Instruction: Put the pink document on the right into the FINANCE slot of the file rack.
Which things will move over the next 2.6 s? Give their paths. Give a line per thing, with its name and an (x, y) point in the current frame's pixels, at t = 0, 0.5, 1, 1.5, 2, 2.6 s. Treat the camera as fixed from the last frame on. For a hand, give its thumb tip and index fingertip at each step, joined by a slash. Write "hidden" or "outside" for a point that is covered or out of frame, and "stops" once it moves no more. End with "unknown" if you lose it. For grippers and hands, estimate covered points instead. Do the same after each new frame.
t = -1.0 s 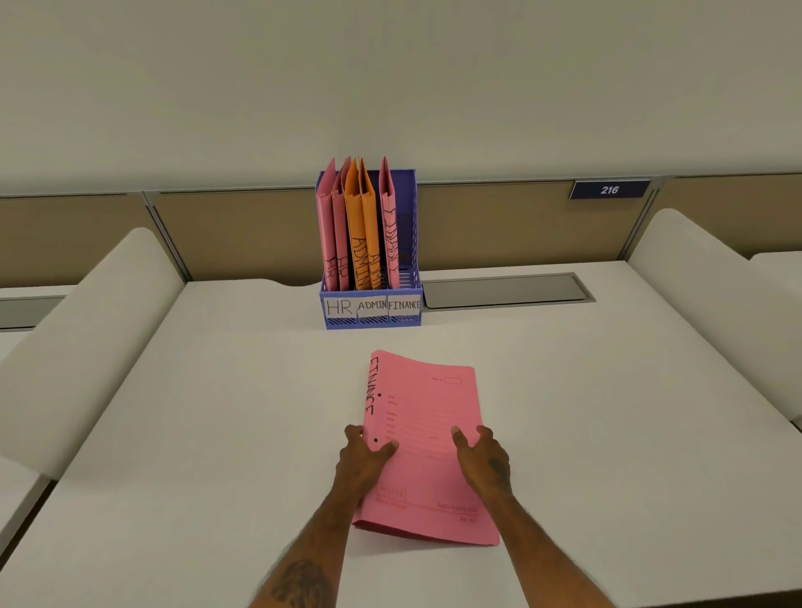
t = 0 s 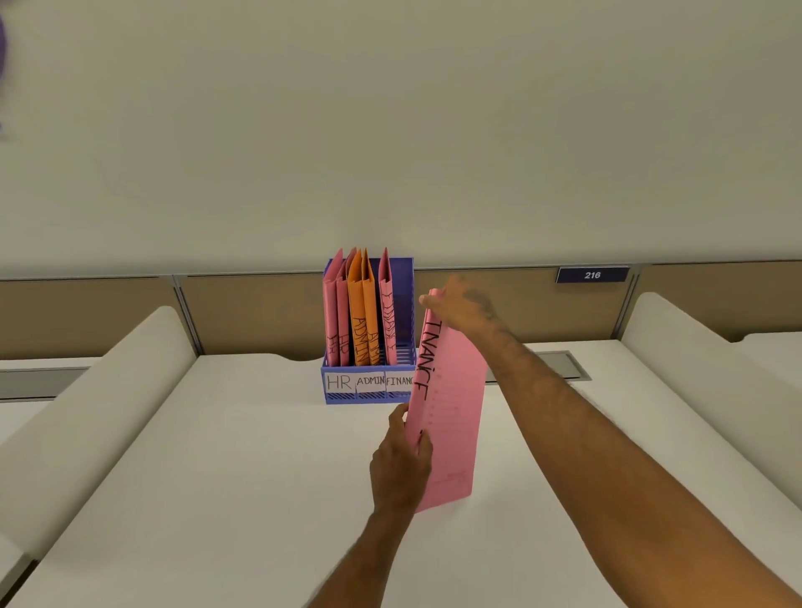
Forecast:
pink folder labeled FINANCE: (447, 404) (438, 382) (417, 307) (406, 265) (404, 282) (400, 307)
left hand: (424, 431)/(409, 409) (456, 417)/(425, 388) (384, 314)/(358, 266) (373, 314)/(367, 266) (372, 318)/(374, 271) (366, 319)/(368, 272)
right hand: (423, 294)/(441, 304) (437, 274)/(447, 281) (416, 220)/(426, 231) (413, 204)/(417, 215) (398, 230)/(406, 237) (396, 263)/(401, 273)

